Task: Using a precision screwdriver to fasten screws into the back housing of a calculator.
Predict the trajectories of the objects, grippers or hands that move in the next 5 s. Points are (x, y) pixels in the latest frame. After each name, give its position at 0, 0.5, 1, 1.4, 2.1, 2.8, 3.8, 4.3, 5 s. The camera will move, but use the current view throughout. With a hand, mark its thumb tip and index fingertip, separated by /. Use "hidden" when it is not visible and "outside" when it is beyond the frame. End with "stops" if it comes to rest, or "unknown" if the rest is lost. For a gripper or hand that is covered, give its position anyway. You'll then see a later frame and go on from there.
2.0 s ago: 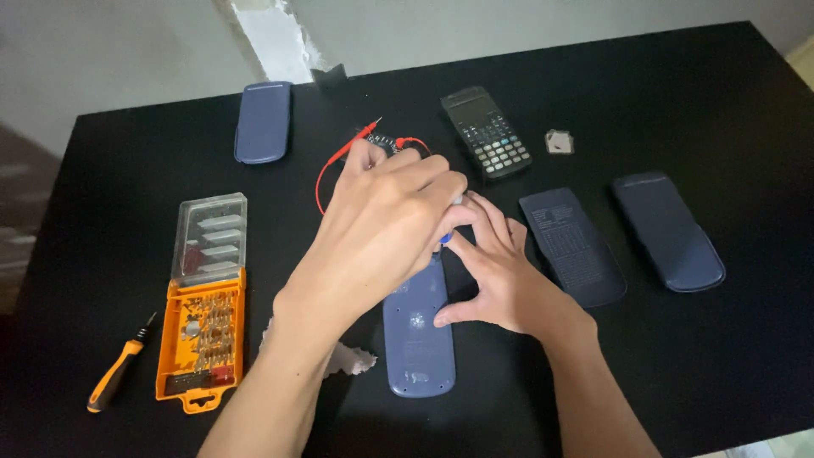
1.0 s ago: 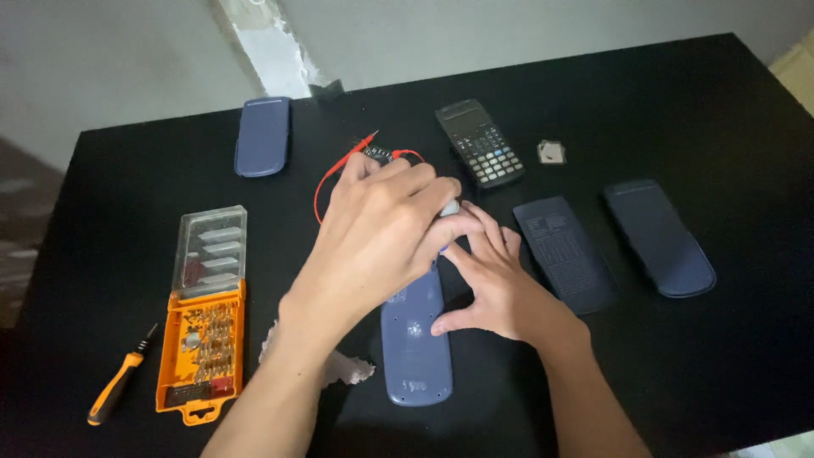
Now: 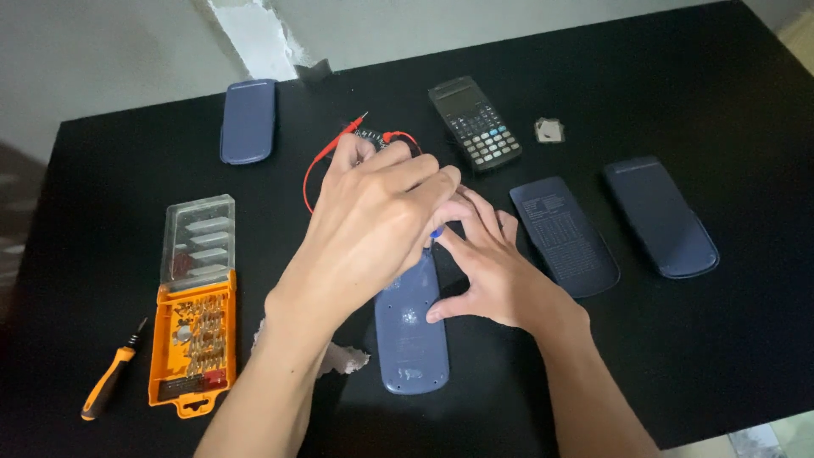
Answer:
blue-handled precision screwdriver: (438, 233) (443, 196) hidden hidden (450, 205) hidden (441, 203) (439, 235) (427, 231)
left hand: (435, 196)/(446, 183) (477, 196)/(433, 192) (480, 193)/(438, 204) (479, 198)/(445, 201) (477, 207)/(451, 191) (440, 200)/(457, 185) (460, 210)/(437, 191) (421, 206)/(460, 197) (428, 206)/(442, 204)
right hand: (428, 322)/(428, 245) (427, 319)/(423, 235) (427, 320)/(427, 240) (429, 321)/(426, 239) (426, 320)/(422, 226) (426, 321)/(425, 246) (428, 322)/(419, 233) (425, 320)/(431, 249) (428, 321)/(428, 251)

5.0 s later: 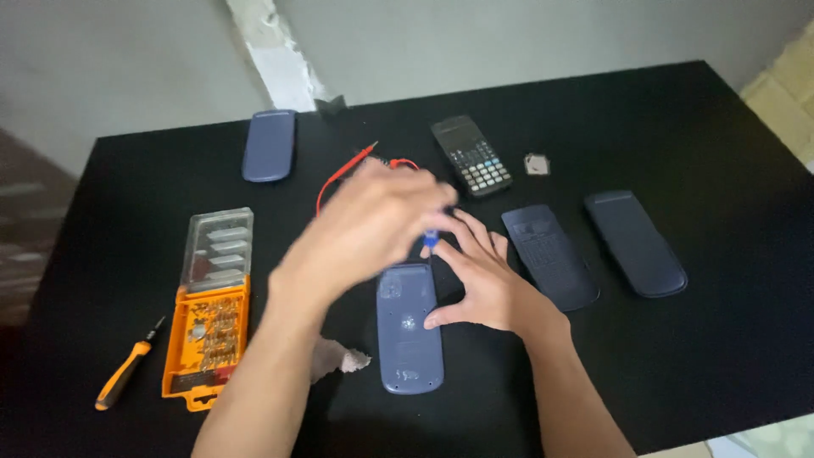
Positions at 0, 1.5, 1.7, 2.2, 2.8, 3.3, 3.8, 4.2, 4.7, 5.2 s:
blue-handled precision screwdriver: (431, 237) (111, 205) (63, 226) (87, 230) (99, 225) (104, 226) (116, 221) (200, 197) (356, 240) (364, 262)
left hand: (433, 216)/(444, 215) (139, 231)/(159, 214) (85, 247)/(115, 234) (115, 248)/(137, 235) (117, 247)/(150, 233) (120, 247)/(154, 235) (132, 243)/(163, 233) (209, 226)/(232, 228) (336, 250)/(344, 242) (341, 269)/(349, 267)

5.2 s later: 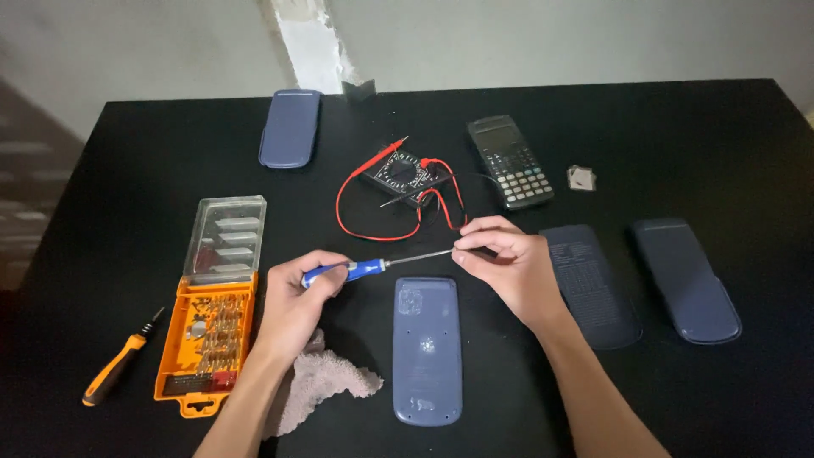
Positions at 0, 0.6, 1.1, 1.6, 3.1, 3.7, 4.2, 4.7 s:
right hand: (455, 261)/(456, 244) (455, 264)/(453, 247) (456, 263)/(451, 250) (457, 264)/(452, 252) (452, 268)/(450, 251) (452, 267)/(449, 252) (450, 268)/(448, 250) (450, 270)/(448, 227)

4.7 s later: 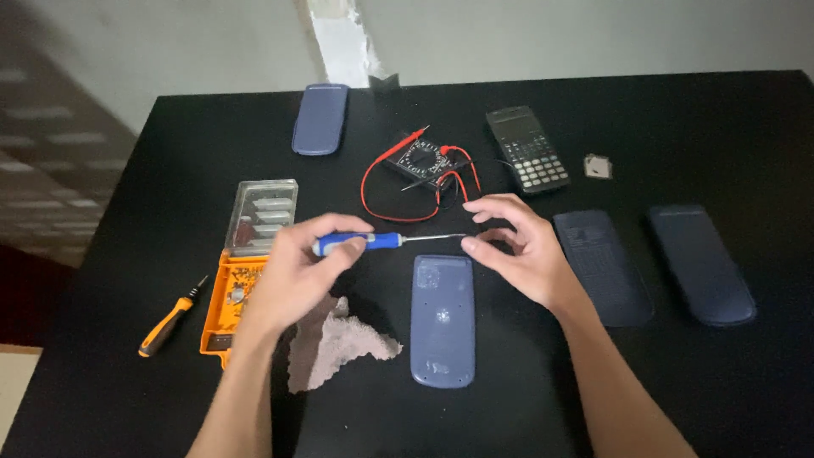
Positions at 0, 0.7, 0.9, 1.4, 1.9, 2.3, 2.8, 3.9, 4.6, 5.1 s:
blue-handled precision screwdriver: (387, 240) (422, 226) (428, 232) (426, 242) (429, 243) (430, 245) (430, 247) (425, 262) (426, 267) (426, 269)
left hand: (355, 243)/(368, 236) (458, 231)/(402, 239) (459, 244)/(412, 249) (452, 256)/(401, 257) (453, 257)/(407, 260) (455, 257)/(405, 259) (456, 262)/(411, 264) (444, 257)/(426, 255) (437, 250)/(413, 259) (452, 252)/(423, 245)
right hand: (464, 249)/(464, 209) (439, 278)/(434, 263) (429, 289)/(432, 280) (426, 292)/(421, 284) (425, 293)/(420, 285) (425, 292)/(420, 281) (425, 294)/(415, 272) (426, 296)/(421, 284) (427, 297)/(421, 282) (425, 296)/(418, 277)

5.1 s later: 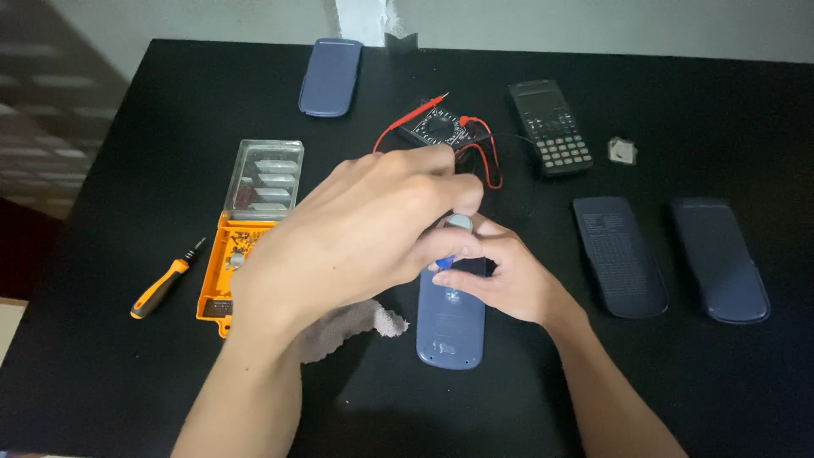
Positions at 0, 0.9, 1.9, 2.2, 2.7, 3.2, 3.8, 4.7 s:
left hand: (480, 235)/(447, 225) (468, 239)/(453, 247) (472, 240)/(442, 234) (449, 241)/(445, 246) (451, 245)/(450, 246) (469, 242)/(440, 246) (476, 251)/(438, 247) (464, 247)/(446, 254)
right hand: (436, 278)/(430, 258) (436, 280)/(439, 272) (436, 281)/(433, 268) (436, 280)/(445, 275) (435, 282)/(437, 271) (436, 280)/(440, 273) (436, 281)/(445, 279) (438, 284)/(445, 277)

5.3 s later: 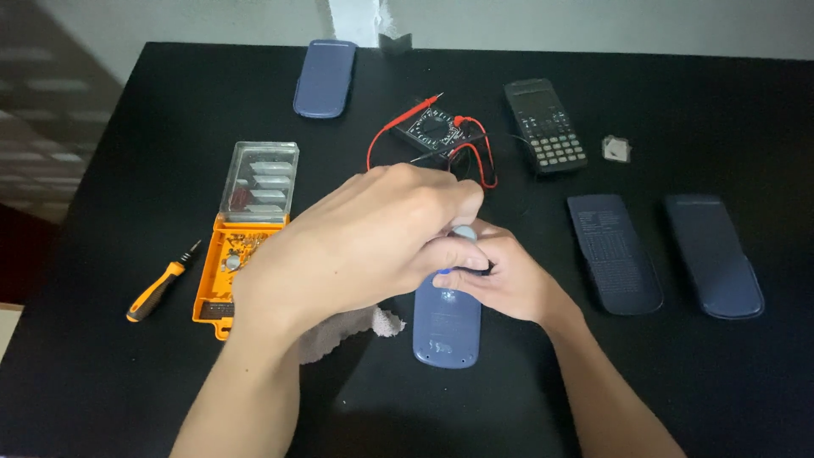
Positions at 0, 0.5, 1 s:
left hand: (471, 247)/(447, 240) (448, 247)/(436, 256) (464, 246)/(434, 246)

